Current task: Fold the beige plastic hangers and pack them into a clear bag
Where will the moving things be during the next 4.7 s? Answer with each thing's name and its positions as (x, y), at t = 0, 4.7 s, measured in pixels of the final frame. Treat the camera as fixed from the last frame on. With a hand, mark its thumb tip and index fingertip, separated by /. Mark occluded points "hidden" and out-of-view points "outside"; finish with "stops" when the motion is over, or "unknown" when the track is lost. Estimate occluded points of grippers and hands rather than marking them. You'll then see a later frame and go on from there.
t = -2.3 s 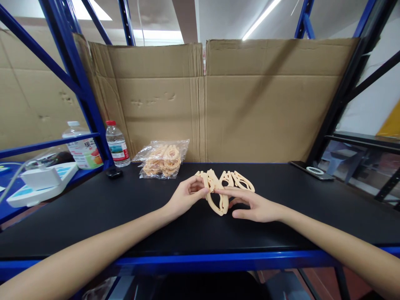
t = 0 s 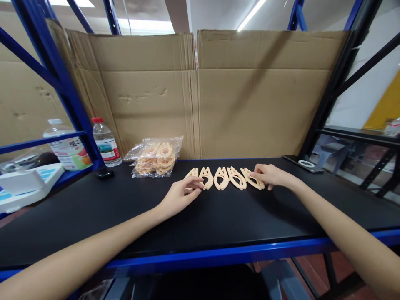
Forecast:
beige folding plastic hanger: (253, 178) (239, 166)

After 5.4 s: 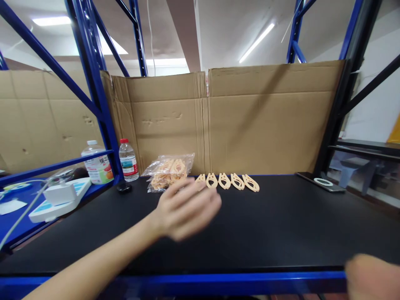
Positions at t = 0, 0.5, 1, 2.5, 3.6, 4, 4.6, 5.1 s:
beige folding plastic hanger: (251, 183) (251, 183) (251, 183) (255, 187) (261, 174) (245, 225) (237, 211) (238, 199)
clear plastic bag: (169, 165) (170, 167) (226, 199) (233, 212) (234, 211) (232, 209) stops

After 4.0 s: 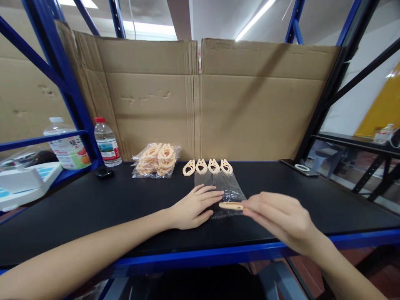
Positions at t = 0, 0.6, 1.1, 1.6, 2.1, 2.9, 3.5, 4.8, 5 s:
beige folding plastic hanger: (233, 206) (225, 194) (226, 183) (227, 180) (230, 184) stops
beige folding plastic hanger: (226, 167) (226, 167) (226, 167) (226, 167) (226, 167) (242, 172) (245, 163) (216, 203) (213, 192)
right hand: (253, 205)/(244, 202) (234, 210)/(224, 202) (223, 197)/(223, 199) (224, 196)/(224, 195) (226, 161)/(221, 161) (253, 176)/(245, 173) (250, 157)/(250, 155) (221, 212)/(219, 217) (217, 211)/(212, 210)

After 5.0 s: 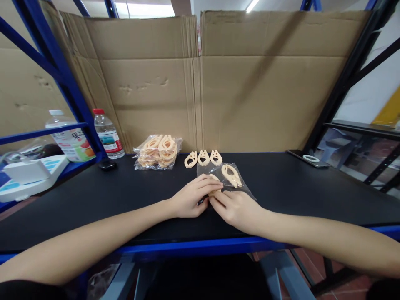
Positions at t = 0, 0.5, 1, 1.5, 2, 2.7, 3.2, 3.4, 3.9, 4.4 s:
beige folding plastic hanger: (214, 183) (207, 174) stops
beige folding plastic hanger: (216, 157) (216, 157) (216, 157) (216, 159) (231, 157) (242, 192) (229, 180) (227, 174) stops
right hand: (218, 202)/(213, 202) (209, 216)/(207, 196) (231, 164)/(224, 165) (217, 157)/(210, 155) (240, 158)/(235, 158) (273, 194)/(257, 186) (233, 196)/(226, 192) (228, 186)/(226, 186) (227, 182)/(224, 181) (223, 152)/(217, 153)

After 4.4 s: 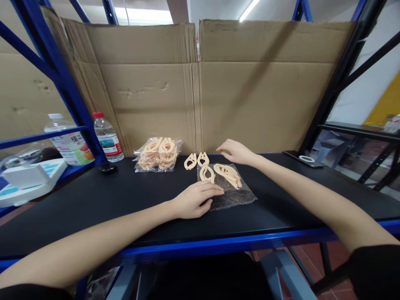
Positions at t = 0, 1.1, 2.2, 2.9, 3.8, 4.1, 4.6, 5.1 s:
beige folding plastic hanger: (203, 159) (229, 156) (229, 167) (219, 181) (214, 178) (213, 178) (213, 182) (215, 184)
left hand: (212, 201)/(227, 195) (211, 201)/(226, 194) (210, 181)/(208, 177) (217, 195)/(215, 170) (215, 191)/(212, 167) (216, 187)/(213, 166) (211, 175)/(212, 171) (213, 177)/(215, 174)
right hand: (223, 153)/(217, 154) (236, 149)/(233, 152) (254, 169)/(251, 164) (246, 189)/(238, 187) (234, 180)/(225, 173) (236, 178)/(226, 172) (238, 178)/(226, 175) (240, 180)/(229, 178)

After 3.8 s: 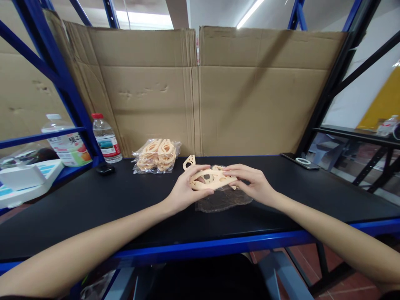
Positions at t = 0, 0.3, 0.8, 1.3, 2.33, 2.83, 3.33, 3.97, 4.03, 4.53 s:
beige folding plastic hanger: (213, 180) (212, 179) (212, 183) (213, 185) (218, 186) (239, 196) (224, 191) (208, 179) (206, 181) (203, 175)
left hand: (214, 192)/(211, 169) (214, 188)/(211, 168) (210, 176)/(210, 172) (212, 179)/(214, 176) (213, 179)/(218, 177) (207, 196)/(210, 193) (207, 184)/(213, 184) (206, 192)/(211, 185) (209, 197)/(214, 182) (211, 207)/(218, 184)
right hand: (232, 182)/(224, 174) (235, 180)/(224, 174) (236, 180)/(224, 177) (238, 181)/(227, 179) (246, 182)/(236, 179) (271, 197)/(256, 189) (245, 203)/(232, 195) (221, 181)/(217, 185) (220, 168)/(215, 171) (197, 161)/(189, 161)

